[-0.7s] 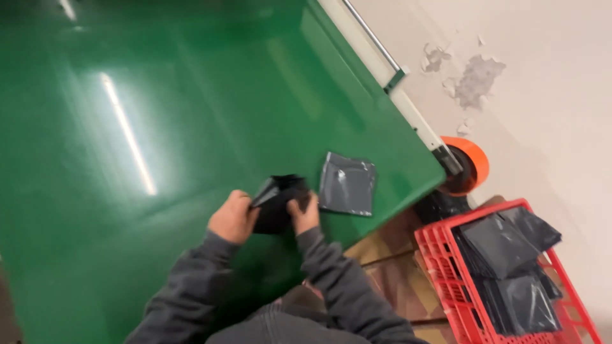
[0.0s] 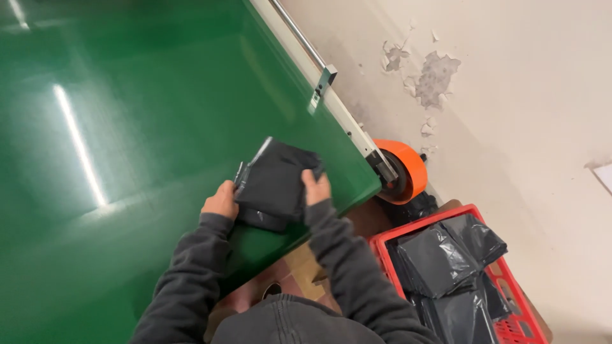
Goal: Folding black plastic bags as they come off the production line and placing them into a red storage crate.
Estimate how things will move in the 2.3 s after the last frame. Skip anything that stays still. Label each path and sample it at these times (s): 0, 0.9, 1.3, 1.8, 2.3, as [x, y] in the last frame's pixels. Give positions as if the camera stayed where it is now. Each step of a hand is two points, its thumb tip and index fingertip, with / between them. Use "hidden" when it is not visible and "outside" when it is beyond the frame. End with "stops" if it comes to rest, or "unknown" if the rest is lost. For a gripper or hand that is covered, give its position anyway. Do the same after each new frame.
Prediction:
stack of folded black plastic bags: [278, 179] [277, 193] [411, 269] [490, 274] [473, 271]
left hand: [239, 193]/[233, 190] [261, 198]/[256, 185] [412, 252]/[435, 230] [509, 287]/[514, 274] [473, 287]/[467, 282]
right hand: [306, 171]/[305, 163] [283, 196]/[303, 155] [414, 273]/[430, 262] [485, 283]/[485, 276] [474, 286]/[494, 285]

